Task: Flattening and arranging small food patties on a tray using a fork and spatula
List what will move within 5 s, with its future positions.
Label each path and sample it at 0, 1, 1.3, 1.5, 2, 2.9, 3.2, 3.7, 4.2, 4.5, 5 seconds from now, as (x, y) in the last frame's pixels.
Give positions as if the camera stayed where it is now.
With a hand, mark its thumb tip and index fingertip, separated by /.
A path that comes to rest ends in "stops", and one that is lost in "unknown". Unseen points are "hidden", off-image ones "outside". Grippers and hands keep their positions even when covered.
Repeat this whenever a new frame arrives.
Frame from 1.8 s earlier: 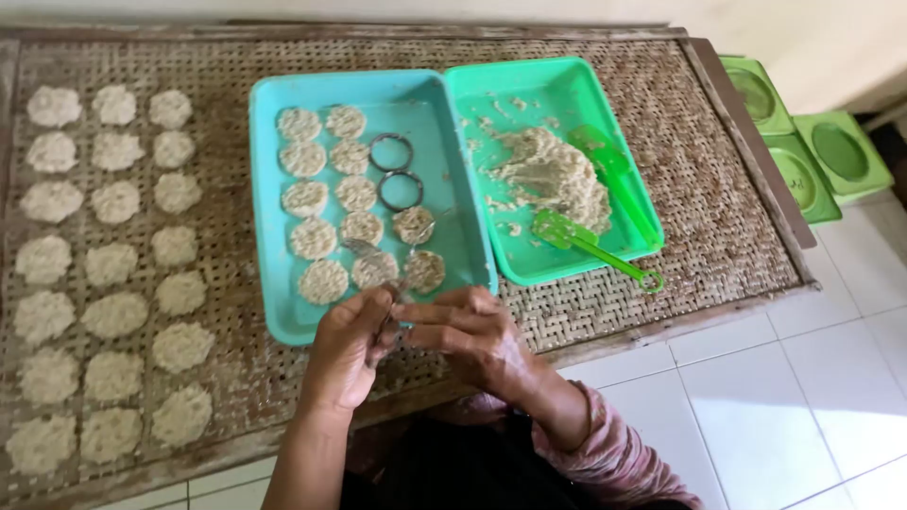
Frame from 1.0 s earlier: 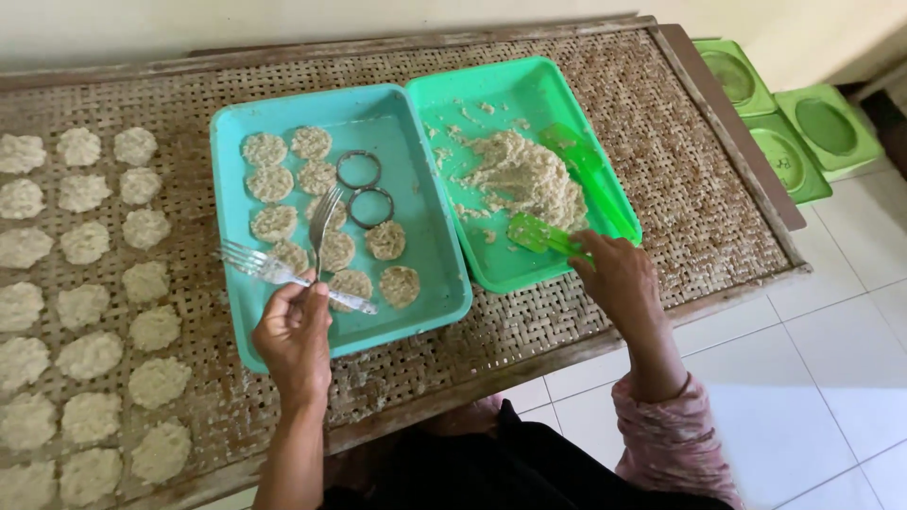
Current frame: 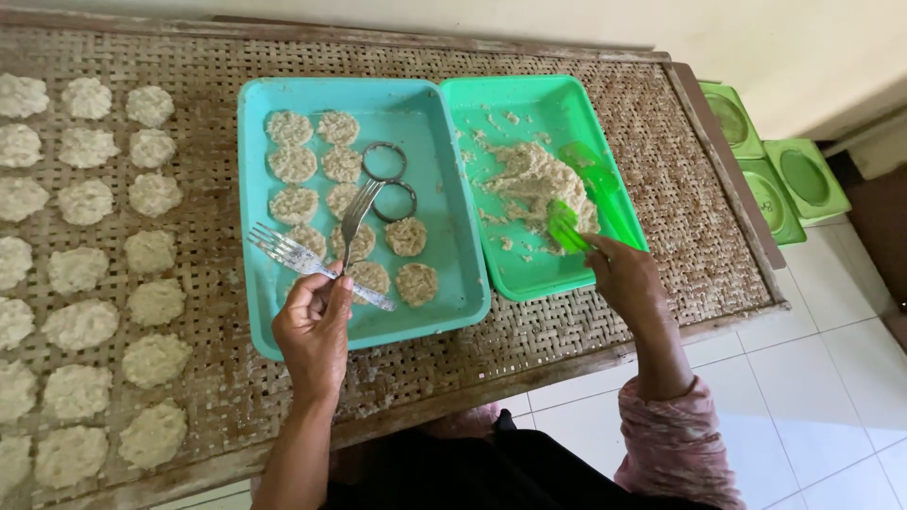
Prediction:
green slotted spatula: (578, 238) (444, 209) (414, 208) (412, 209) (418, 204) (423, 207) (422, 209) (422, 210) (428, 207) (440, 201) (587, 190)
right hand: (592, 255)/(582, 240) (469, 233)/(454, 207) (454, 231)/(432, 213) (454, 232)/(429, 214) (454, 228)/(433, 210) (461, 227)/(441, 212) (460, 228)/(441, 212) (464, 221)/(447, 218) (463, 216)/(440, 207) (471, 213)/(452, 200) (608, 207)/(598, 194)

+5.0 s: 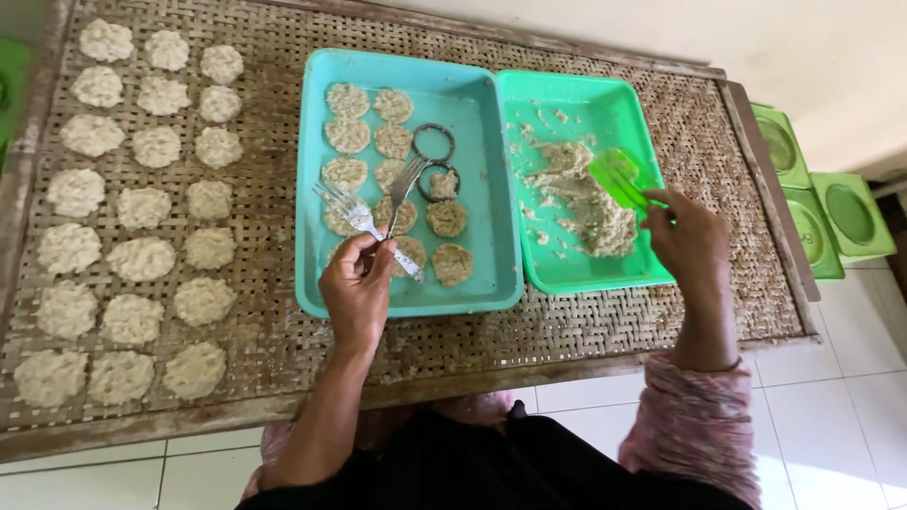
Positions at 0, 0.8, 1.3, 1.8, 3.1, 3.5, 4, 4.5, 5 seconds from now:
metal fork: (397, 198) (395, 203) (389, 203) (388, 145) (400, 138) (398, 139) (395, 132) (470, 126) (431, 134)
shiny metal fork: (368, 229) (369, 233) (365, 230) (369, 173) (390, 138) (390, 139) (372, 152) (435, 155) (513, 105)
green slotted spatula: (633, 191) (599, 187) (567, 197) (502, 133) (472, 139) (485, 141) (600, 176) (611, 238) (611, 238)
left hand: (392, 247)/(387, 238) (390, 248)/(385, 237) (382, 247)/(379, 236) (386, 190)/(380, 183) (395, 160)/(391, 154) (393, 162)/(386, 154) (377, 173)/(373, 160) (451, 183)/(448, 169) (422, 188)/(418, 164)
right hand: (653, 210)/(644, 197) (612, 197)/(604, 186) (586, 214)/(577, 199) (516, 156)/(509, 130) (489, 153)/(478, 138) (504, 152)/(493, 141) (608, 188)/(606, 189) (490, 231)/(474, 196) (582, 127)/(565, 132)

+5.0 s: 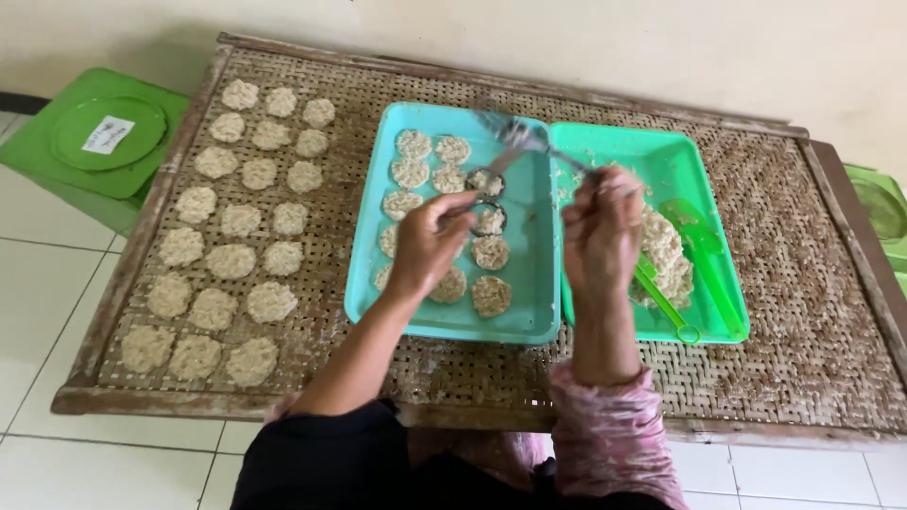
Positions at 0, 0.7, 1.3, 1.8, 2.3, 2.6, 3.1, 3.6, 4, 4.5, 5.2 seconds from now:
metal fork: (488, 178) (476, 241) (455, 233) (465, 229) (456, 230) (457, 232) (460, 224) (468, 233) (474, 235) (463, 241) (452, 214)
shiny metal fork: (560, 156) (601, 209) (544, 216) (542, 210) (543, 210) (544, 213) (545, 215) (553, 209) (555, 210) (554, 217) (524, 202)
left hand: (474, 223)/(475, 203) (455, 256)/(461, 246) (436, 252)/(445, 240) (450, 246)/(456, 236) (437, 251)/(445, 240) (438, 251)/(446, 242) (440, 244)/(446, 233) (447, 254)/(455, 242) (452, 256)/(460, 243) (442, 258)/(450, 250) (433, 238)/(439, 225)
right hand: (624, 177)/(608, 182) (618, 195)/(633, 185) (566, 208)/(562, 201) (564, 207)/(554, 202) (571, 205)/(559, 203) (566, 207)/(556, 206) (573, 209)/(561, 205) (577, 205)/(565, 200) (584, 204)/(573, 203) (580, 203)/(570, 205) (543, 210)/(535, 202)

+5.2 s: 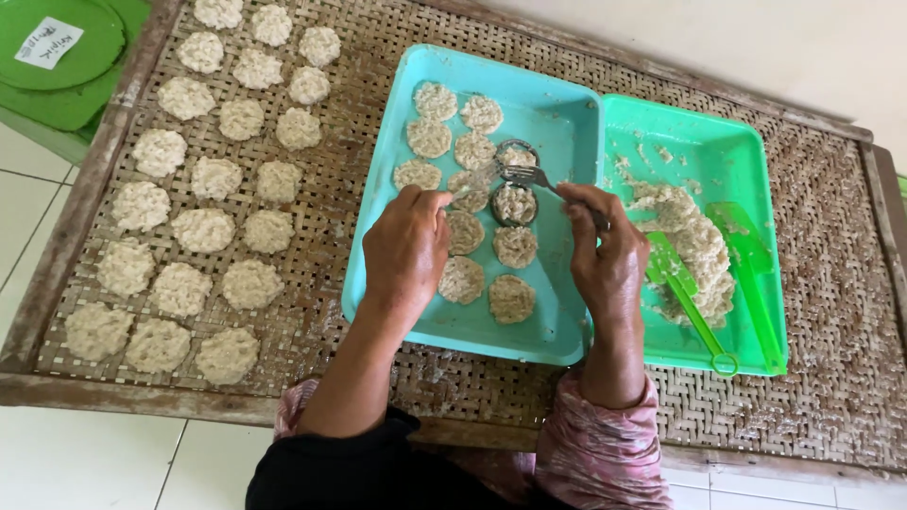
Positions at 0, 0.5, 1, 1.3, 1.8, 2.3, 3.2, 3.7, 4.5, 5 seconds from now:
metal fork: (462, 191) (463, 200) (466, 207) (477, 210) (473, 208) (461, 205) (468, 209) (470, 210) (479, 218) (482, 209)
shiny metal fork: (554, 190) (554, 199) (569, 200) (558, 201) (568, 201) (578, 213) (569, 199) (561, 200) (573, 216) (591, 192)
left hand: (438, 218)/(446, 203) (439, 222)/(445, 208) (443, 226)/(450, 214) (453, 233)/(461, 222) (451, 236)/(460, 223) (441, 229)/(450, 213) (448, 231)/(454, 222) (449, 231)/(453, 222) (452, 244)/(461, 230) (457, 235)/(466, 222)
right hand: (577, 202)/(567, 192) (576, 204)/(564, 199) (594, 204)/(579, 199) (579, 208)/(562, 201) (601, 206)/(585, 197) (614, 207)/(596, 203) (602, 200)/(587, 194) (590, 203)/(570, 198) (605, 210)/(587, 211) (624, 200)/(616, 185)

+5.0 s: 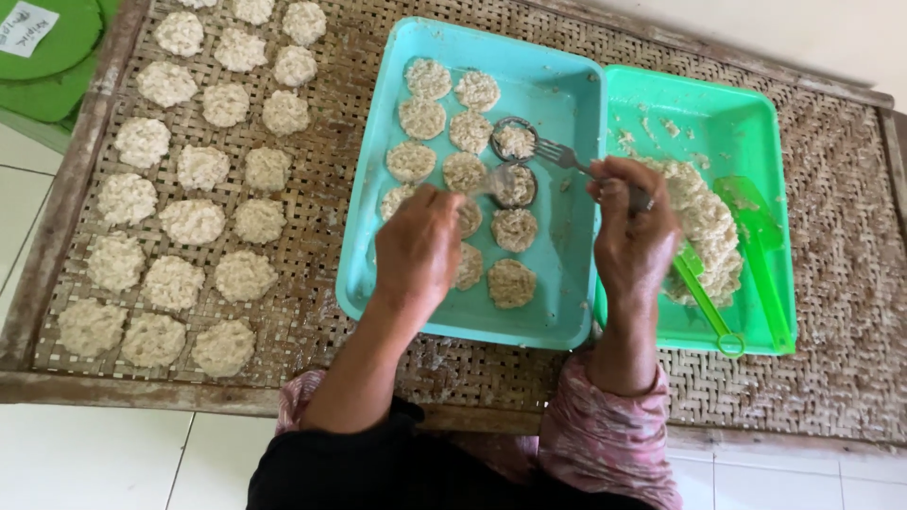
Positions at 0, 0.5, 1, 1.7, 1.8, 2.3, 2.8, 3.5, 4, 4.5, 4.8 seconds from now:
metal fork: (475, 191) (467, 138) (473, 141) (471, 143) (473, 144) (485, 154) (478, 156) (466, 145) (464, 148) (466, 153) (468, 154)
shiny metal fork: (587, 170) (612, 148) (555, 152) (549, 141) (550, 148) (556, 143) (562, 154) (558, 156) (555, 146) (542, 146) (547, 141)
left hand: (449, 219)/(459, 205) (446, 159)/(449, 156) (453, 165)/(455, 159) (453, 174)/(452, 168) (453, 171)/(452, 166) (465, 177)/(468, 171) (453, 182)/(456, 174) (440, 160)/(444, 158) (439, 169)/(441, 163) (446, 180)/(446, 171) (444, 182)/(445, 172)
right hand: (621, 178)/(613, 163) (649, 155)/(639, 136) (572, 151)/(562, 140) (570, 141)/(559, 130) (573, 143)/(564, 133) (577, 143)/(564, 133) (588, 146)/(573, 137) (587, 157)/(572, 146) (590, 147)/(573, 137) (569, 135)/(557, 127) (574, 133)/(563, 125)

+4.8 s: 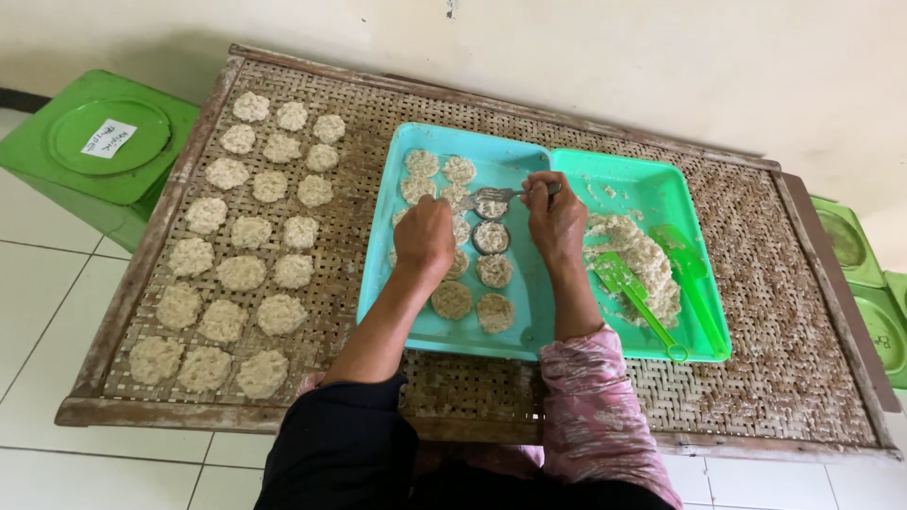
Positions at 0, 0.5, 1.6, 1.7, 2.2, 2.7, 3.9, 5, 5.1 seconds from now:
metal fork: (458, 207) (462, 205) (464, 196) (463, 195) (442, 191) (440, 194) (464, 197) (452, 202) (453, 203)
shiny metal fork: (519, 193) (520, 204) (531, 185) (526, 185) (515, 193) (515, 189) (538, 178) (542, 185) (551, 169)
left hand: (439, 229)/(439, 222) (444, 225)/(445, 222) (445, 212)/(446, 211) (446, 214)/(447, 212) (425, 208)/(426, 208) (422, 211)/(424, 209) (447, 218)/(448, 213) (437, 222)/(439, 216) (435, 226)/(441, 215)
right hand: (538, 186)/(530, 181) (545, 191)/(537, 193) (545, 188)/(534, 180) (540, 188)/(528, 180) (535, 180)/(524, 179) (536, 178)/(527, 179) (552, 179)/(538, 169) (561, 191)/(545, 182) (572, 182)/(560, 164)

